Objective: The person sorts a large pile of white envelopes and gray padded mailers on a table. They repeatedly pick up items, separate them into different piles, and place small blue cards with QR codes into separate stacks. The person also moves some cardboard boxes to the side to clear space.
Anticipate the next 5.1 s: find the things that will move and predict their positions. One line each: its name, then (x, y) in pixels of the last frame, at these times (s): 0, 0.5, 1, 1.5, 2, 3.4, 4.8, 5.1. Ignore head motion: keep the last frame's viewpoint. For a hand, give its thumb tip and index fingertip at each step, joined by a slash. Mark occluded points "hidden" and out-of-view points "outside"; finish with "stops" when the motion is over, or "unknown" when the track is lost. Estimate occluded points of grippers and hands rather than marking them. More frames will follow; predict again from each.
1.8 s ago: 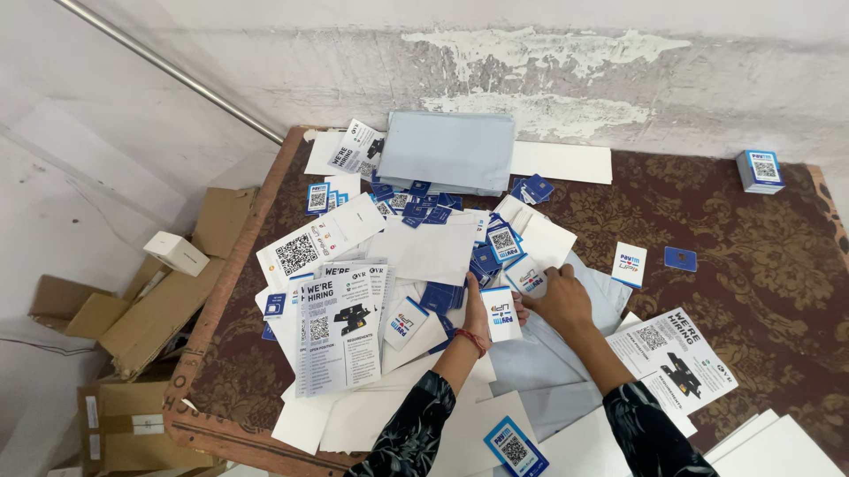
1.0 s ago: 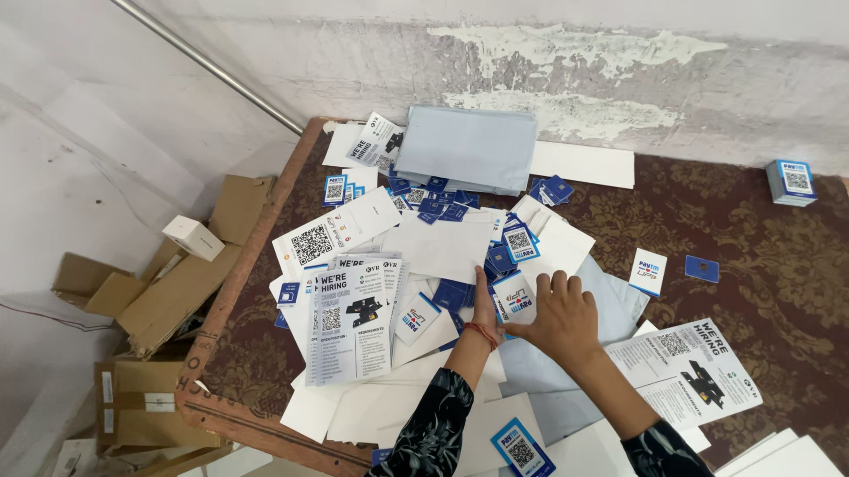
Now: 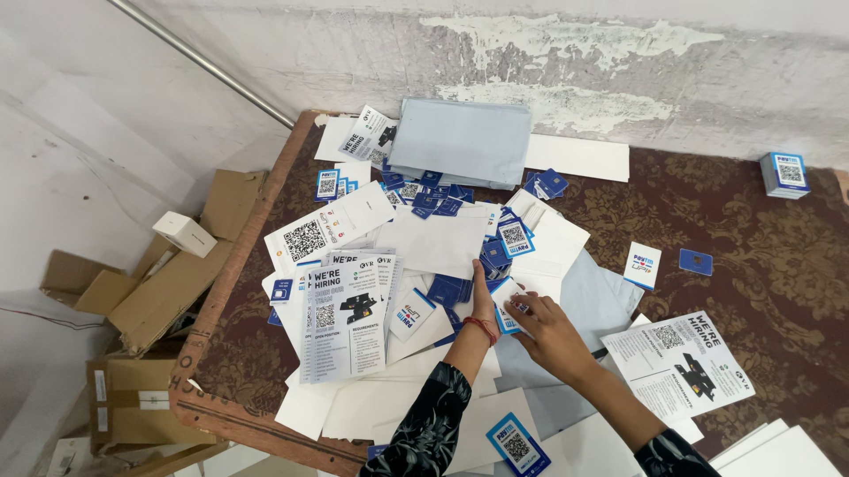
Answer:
blue-bordered QR card: (513, 237) (513, 237) (513, 237) (509, 229) (521, 235) (510, 308) hidden hidden
left hand: (471, 260)/(512, 270) (470, 260)/(514, 266) (494, 258)/(523, 271) (466, 263)/(515, 290) (466, 261)/(515, 286) (474, 266)/(523, 277) (502, 268)/(529, 284) (498, 270)/(530, 286)
right hand: (516, 337)/(506, 305) (508, 347)/(502, 275) (512, 342)/(507, 281) (503, 236)/(519, 214) (511, 236)/(517, 231) (519, 340)/(501, 276) (509, 342)/(522, 277) (512, 343)/(523, 278)

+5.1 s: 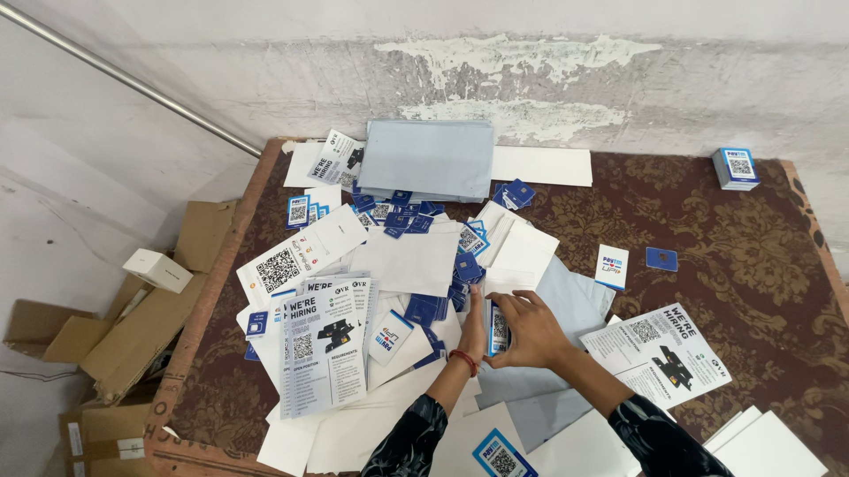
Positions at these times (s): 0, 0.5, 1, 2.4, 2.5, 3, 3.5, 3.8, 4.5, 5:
stack of blue and white QR cards: (497, 327) (497, 323) (506, 319) (594, 292) (624, 282) (739, 182) (740, 152) (734, 154) (737, 146) (743, 166)
small dark blue card: (661, 258) (661, 258) (661, 258) (661, 258) (661, 258) (661, 258) (661, 258) (661, 258) (661, 258) (634, 276)
left hand: (471, 288)/(505, 301) (499, 291)/(508, 300) (509, 319)/(513, 319) (606, 305)/(607, 277) (630, 289)/(622, 268) (647, 323)/(624, 280) (649, 327)/(622, 283) (648, 327)/(623, 284) (647, 328)/(624, 283) (610, 295)/(620, 266)
right hand: (488, 360)/(494, 294) (487, 356)/(495, 287) (500, 354)/(505, 294) (596, 329)/(612, 309) (624, 317)/(641, 297) (721, 204)/(754, 214) (720, 172)/(749, 180) (710, 167)/(754, 173) (702, 160)/(769, 127) (617, 281)/(632, 262)

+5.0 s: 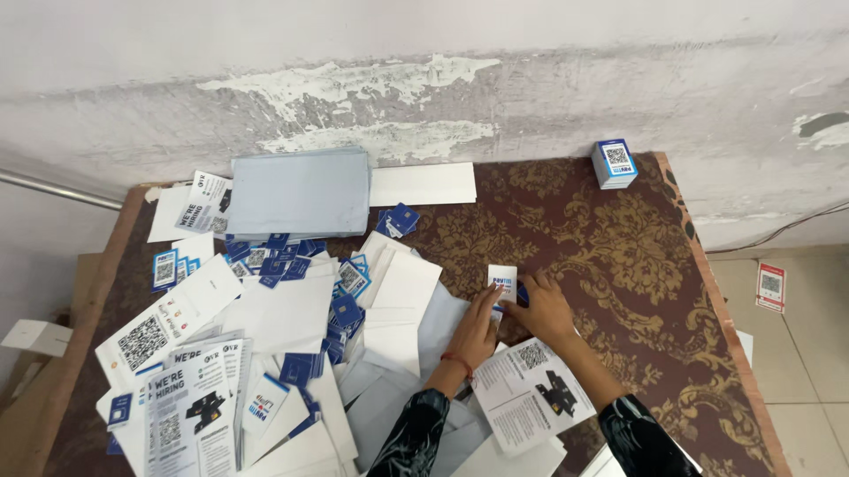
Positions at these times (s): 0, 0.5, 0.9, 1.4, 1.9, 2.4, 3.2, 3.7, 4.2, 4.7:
white Paytm UPI card: (501, 285) (509, 303) (516, 317) (521, 313) (433, 375) (391, 408) (395, 420) stops
small dark blue card: (523, 291) hidden hidden hidden hidden (528, 396) stops
blue-bordered QR card: outside outside outside (417, 430) (399, 447) outside outside stops
We're Hiring flyer: (533, 392) (544, 382) (554, 392) (557, 401) (562, 407) (562, 407) (562, 407) hidden hidden hidden
long white envelope: outside outside outside outside outside outside (396, 435) (406, 388) (380, 360) (381, 355)
long white envelope: (517, 458) (517, 458) (517, 458) (517, 458) (517, 458) (517, 458) (517, 458) (517, 458) (501, 332) (419, 314)
left hand: (496, 318)/(501, 287) (423, 367)/(431, 350) outside/(418, 473) (428, 395)/(427, 384) (430, 426)/(435, 391) (395, 377)/(391, 369) (374, 349)/(394, 361) (403, 386)/(419, 398) (354, 343)/(404, 342) (367, 341)/(409, 330)
right hand: (505, 300)/(521, 277) (503, 320)/(514, 307) (513, 334)/(545, 303) (536, 318)/(546, 308) (457, 361)/(462, 355) (411, 439)/(420, 404) (456, 397)/(453, 390) (476, 438)/(493, 387) (536, 360)/(536, 350) (416, 414)/(413, 404)

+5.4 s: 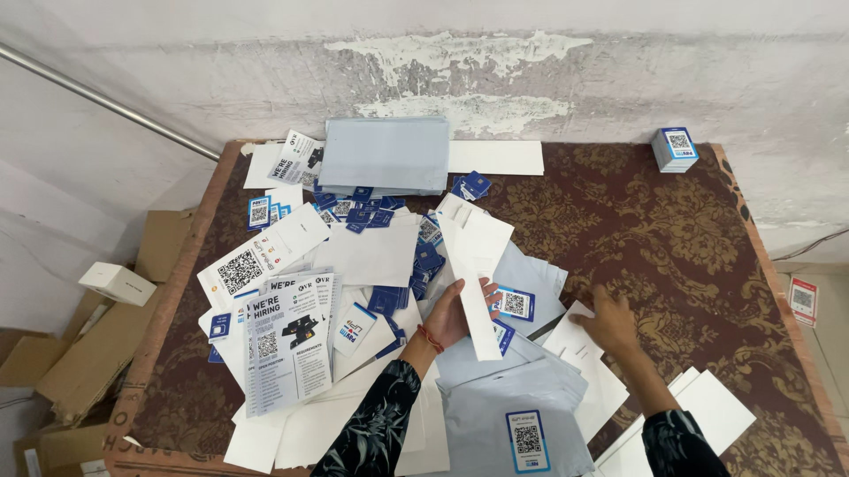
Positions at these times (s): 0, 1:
long white envelope: (573, 338) (462, 291)
right hand: (569, 317)/(585, 293) (504, 356)/(501, 345)

